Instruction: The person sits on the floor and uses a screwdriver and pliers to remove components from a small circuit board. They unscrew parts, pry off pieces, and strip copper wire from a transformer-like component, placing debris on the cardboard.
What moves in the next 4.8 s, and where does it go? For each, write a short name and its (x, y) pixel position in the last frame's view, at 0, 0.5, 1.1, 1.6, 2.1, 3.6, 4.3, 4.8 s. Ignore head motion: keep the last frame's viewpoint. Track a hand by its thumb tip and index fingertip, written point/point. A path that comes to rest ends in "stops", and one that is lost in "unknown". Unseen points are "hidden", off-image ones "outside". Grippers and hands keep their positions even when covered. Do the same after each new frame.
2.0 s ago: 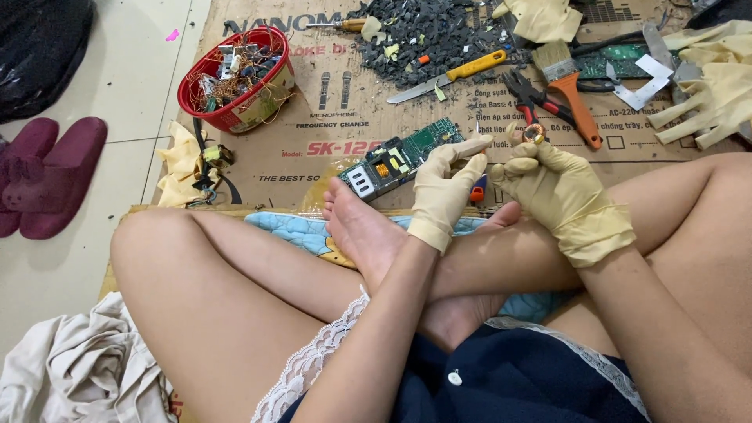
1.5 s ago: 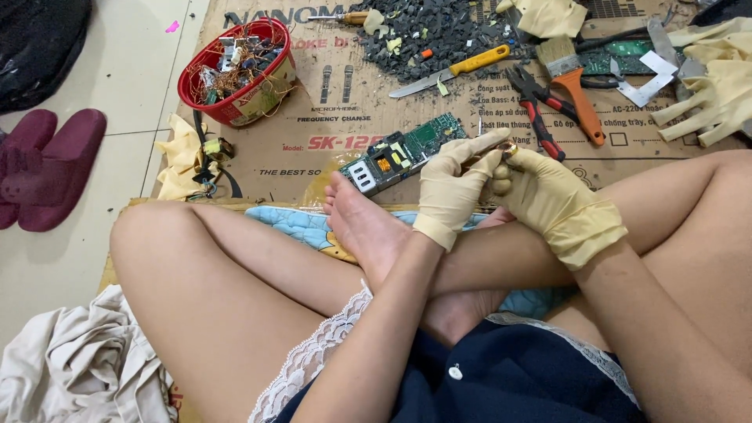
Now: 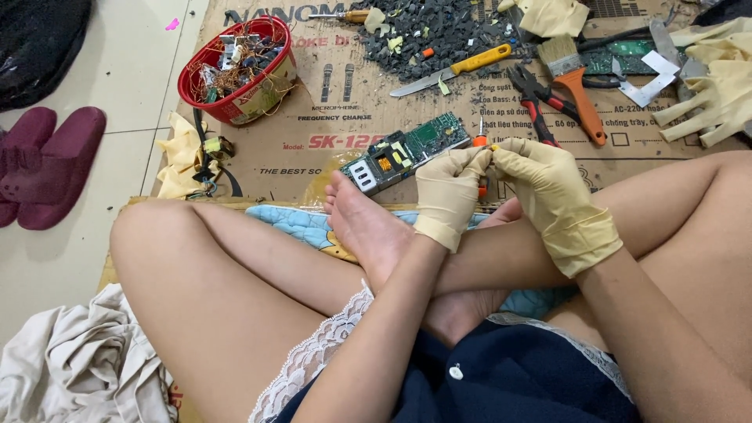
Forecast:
small copper-wound ring coil: (492, 148) (487, 150) (463, 156) (487, 153) (486, 149) (491, 154) (485, 151) (490, 155)
left hand: (487, 153)/(482, 150) (477, 150)/(482, 159) (460, 156)/(469, 160) (481, 145)/(479, 154) (486, 158)/(481, 142) (493, 164)/(488, 148) (486, 161)/(477, 148) (492, 165)/(488, 147)
right hand: (488, 151)/(489, 146) (490, 151)/(489, 146) (500, 146)/(492, 139) (496, 151)/(497, 150) (493, 157)/(495, 150) (494, 166)/(497, 159) stops

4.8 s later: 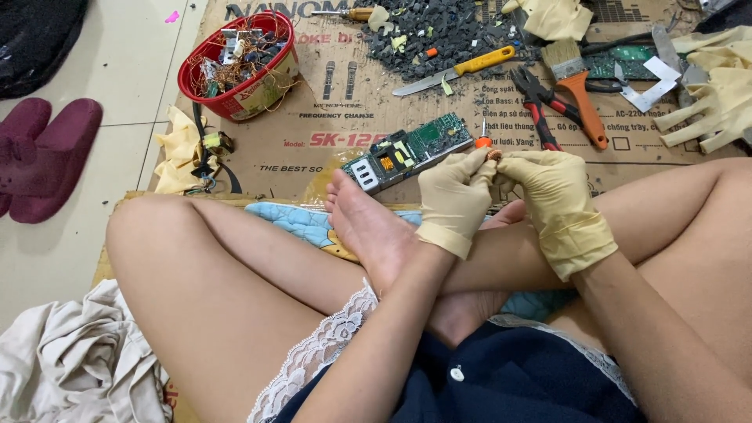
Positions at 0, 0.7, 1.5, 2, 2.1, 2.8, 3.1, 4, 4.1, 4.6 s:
left hand: (495, 165)/(492, 147) (500, 162)/(494, 130) (500, 159)/(498, 138) (502, 170)/(501, 148) (504, 168)/(497, 144) (511, 172)/(496, 140) (505, 171)/(494, 142) (511, 176)/(497, 148) (505, 172)/(495, 152) (499, 168)/(495, 158)
right hand: (493, 165)/(497, 155) (497, 177)/(503, 160) (502, 162)/(504, 151) (499, 156)/(498, 150) (501, 155)/(502, 145) (495, 144)/(505, 144) (498, 159)/(494, 158) (506, 146)/(503, 144) (483, 167)/(492, 162) (498, 143)/(504, 151)

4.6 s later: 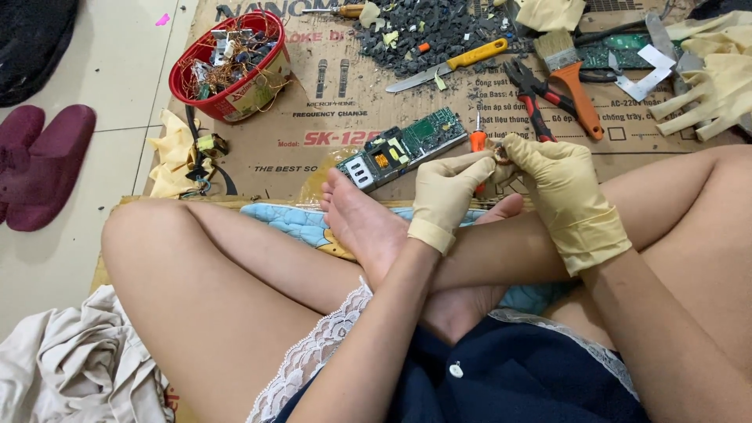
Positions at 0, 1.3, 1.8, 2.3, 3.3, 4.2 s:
right hand: (492, 139)/(499, 147) (486, 154)/(499, 158) (495, 147)/(501, 159) (496, 148)/(495, 156) (516, 141)/(508, 159) (504, 145)/(506, 160)

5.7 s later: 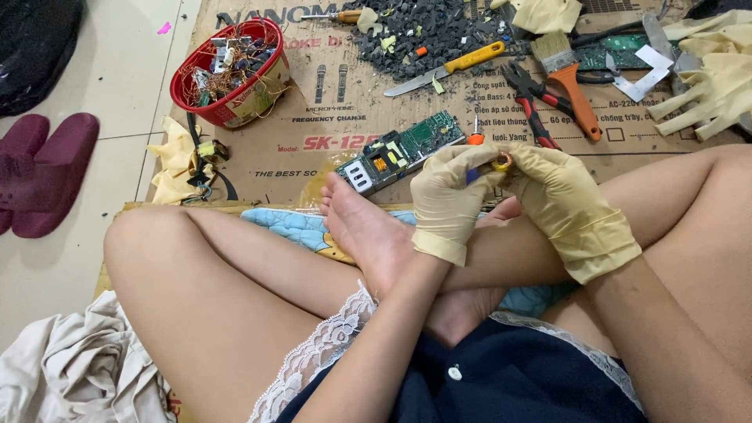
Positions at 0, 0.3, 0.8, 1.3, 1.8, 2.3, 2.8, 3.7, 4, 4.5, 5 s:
small copper-wound ring coil: (502, 162) (500, 163) (496, 163) (501, 159) (499, 153) (500, 154) (504, 156) (479, 158) (481, 164) (490, 161) (496, 157)
left hand: (502, 174)/(491, 147) (497, 177)/(485, 147) (497, 175)/(476, 143) (503, 170)/(483, 139) (498, 164)/(481, 146) (506, 167)/(490, 155) (516, 172)/(502, 158) (469, 156)/(479, 161) (473, 155)/(479, 163) (480, 154)/(487, 158) (488, 152)/(488, 158)
right hand: (516, 151)/(505, 141) (504, 152)/(505, 146) (499, 147)/(502, 140) (520, 150)/(505, 142) (494, 143)/(501, 138) (504, 134)/(507, 143) (511, 131)/(514, 149) (481, 144)/(489, 145) (487, 158)/(497, 150) (488, 157)/(493, 144) (494, 154)/(498, 142)

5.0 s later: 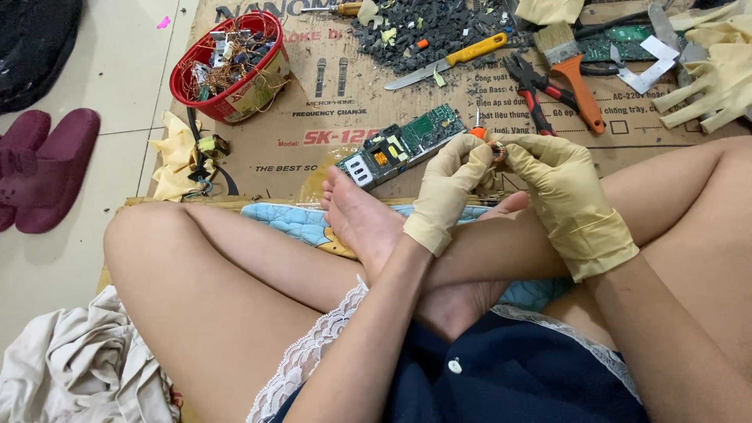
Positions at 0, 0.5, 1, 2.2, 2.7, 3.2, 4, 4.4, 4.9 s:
small copper-wound ring coil: (497, 152) (499, 148) (494, 154) (498, 162) (497, 167) (492, 164) (487, 166) (493, 145) (445, 152)
left hand: (489, 147)/(489, 152) (492, 147)/(493, 156) (487, 151)/(484, 149) (497, 167)/(488, 154) (496, 171)/(488, 158) (496, 171)/(489, 159) (483, 165)/(482, 159) (493, 157)/(484, 149) (430, 145)/(446, 149)
right hand: (494, 148)/(499, 136) (501, 147)/(498, 138) (501, 146)/(507, 137) (502, 152)/(503, 156) (499, 172)/(495, 168) (503, 163)/(497, 166) (483, 176)/(490, 168) (497, 148)/(498, 149) (508, 112)/(551, 89)

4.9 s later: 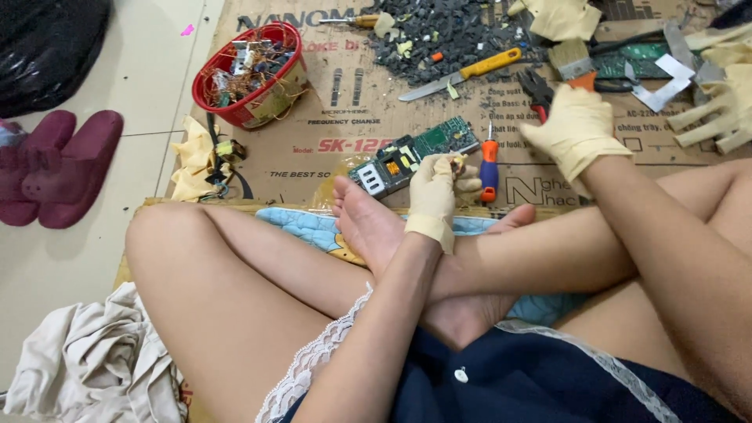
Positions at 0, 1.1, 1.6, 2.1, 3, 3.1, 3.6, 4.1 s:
small copper-wound ring coil: (457, 162) (416, 159) (413, 157) (412, 157) (417, 151) (420, 151) (432, 168) (431, 169)
red and black pliers: (542, 95) (511, 154) (509, 148) (502, 147) (475, 164) (476, 167) (490, 184) (506, 179)
left hand: (443, 155)/(458, 159) (403, 143)/(424, 157) (415, 150)/(417, 152) (405, 153)/(417, 156) (415, 159)/(412, 149) (417, 160)/(416, 149) (425, 166)/(429, 155) (423, 169)/(432, 159)
right hand: (520, 124)/(565, 103) (522, 176)/(511, 144) (495, 166)/(511, 166) (501, 165)/(522, 182) (492, 195)/(514, 194) (498, 194)/(515, 192) (516, 206)/(530, 213) (529, 201)/(541, 208)

